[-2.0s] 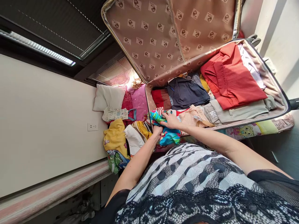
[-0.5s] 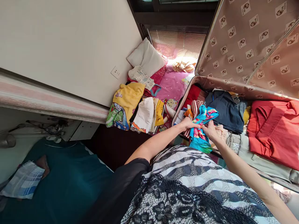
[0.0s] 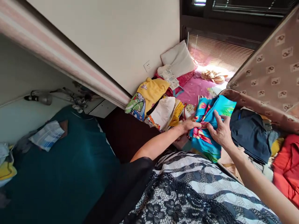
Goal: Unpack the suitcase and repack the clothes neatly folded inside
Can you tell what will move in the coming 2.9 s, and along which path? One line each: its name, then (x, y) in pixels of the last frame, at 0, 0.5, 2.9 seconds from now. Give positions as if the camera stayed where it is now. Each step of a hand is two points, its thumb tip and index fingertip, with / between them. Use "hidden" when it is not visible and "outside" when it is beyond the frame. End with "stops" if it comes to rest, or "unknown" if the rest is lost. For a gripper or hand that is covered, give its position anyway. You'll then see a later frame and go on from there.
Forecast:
turquoise floral and striped clothes bundle: (210, 126) (157, 110) (161, 112)
large folded red garment: (288, 168) hidden outside
left hand: (203, 127)/(204, 121) (152, 111)/(151, 109) unknown
right hand: (207, 123)/(213, 111) (156, 116)/(154, 110) (284, 172)/outside

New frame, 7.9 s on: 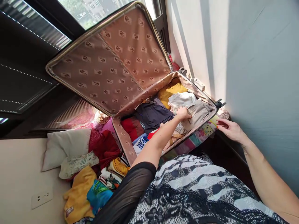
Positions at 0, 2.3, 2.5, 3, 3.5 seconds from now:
folded khaki trousers: (197, 113) (117, 140) stops
left hand: (190, 118)/(186, 110) (123, 141)/(117, 139) (112, 134)/(107, 131) (189, 114)/(188, 107) (187, 114)/(188, 103)
right hand: (217, 126)/(215, 121) (176, 131)/(177, 126) (189, 123)/(189, 119) (205, 114)/(202, 110) (208, 120)/(207, 116)

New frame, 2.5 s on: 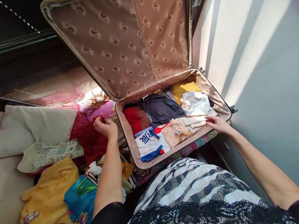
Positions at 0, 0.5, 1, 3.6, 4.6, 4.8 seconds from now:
light gray garment: (196, 103) (196, 103) (195, 101) (78, 203) stops
left hand: (114, 121)/(108, 117) (201, 114)/(199, 108) (196, 115)/(198, 104) (96, 204)/(84, 198) (184, 118)/(186, 115) (196, 121)/(195, 116)
right hand: (206, 123)/(203, 119) (222, 116)/(218, 112) (223, 123)/(220, 119) (172, 123)/(170, 120) (209, 118)/(207, 115) (216, 117)/(214, 114)

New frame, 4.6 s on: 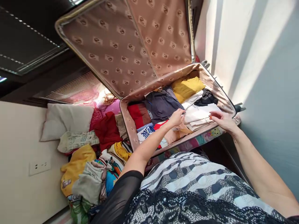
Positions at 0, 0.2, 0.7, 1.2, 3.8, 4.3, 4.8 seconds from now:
folded navy garment: (162, 106) (162, 106) (162, 106) (163, 104) (162, 133) (165, 135) (165, 135)
left hand: (183, 116)/(186, 113) (197, 119)/(197, 114) (191, 107)/(192, 102) (168, 112)/(163, 104) (163, 150)/(165, 136) (172, 125)/(174, 118) (187, 103)/(189, 91)
right hand: (209, 117)/(208, 114) (217, 117)/(216, 113) (204, 109)/(204, 107) (173, 108)/(176, 105) (171, 110)/(173, 107) unknown

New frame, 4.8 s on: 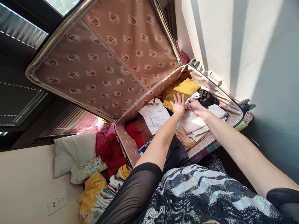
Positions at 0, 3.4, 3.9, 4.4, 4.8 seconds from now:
folded mustard garment: (181, 92) (175, 85) (146, 145) (114, 211) (113, 213)
left hand: (185, 108)/(184, 95) (168, 94)/(170, 91) unknown

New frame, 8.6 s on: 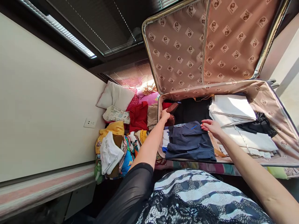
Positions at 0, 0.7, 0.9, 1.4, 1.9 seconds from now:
red and brown knit garment: (170, 109) (175, 109) (189, 110) stops
left hand: (170, 114)/(171, 109) (176, 114)/(174, 111) (184, 114)/(187, 112) (182, 116)/(180, 110) (183, 121)/(179, 109)
right hand: (201, 124)/(200, 122) (177, 117)/(178, 112) (182, 115)/(183, 114) (183, 111)/(186, 111) (186, 110)/(189, 109)

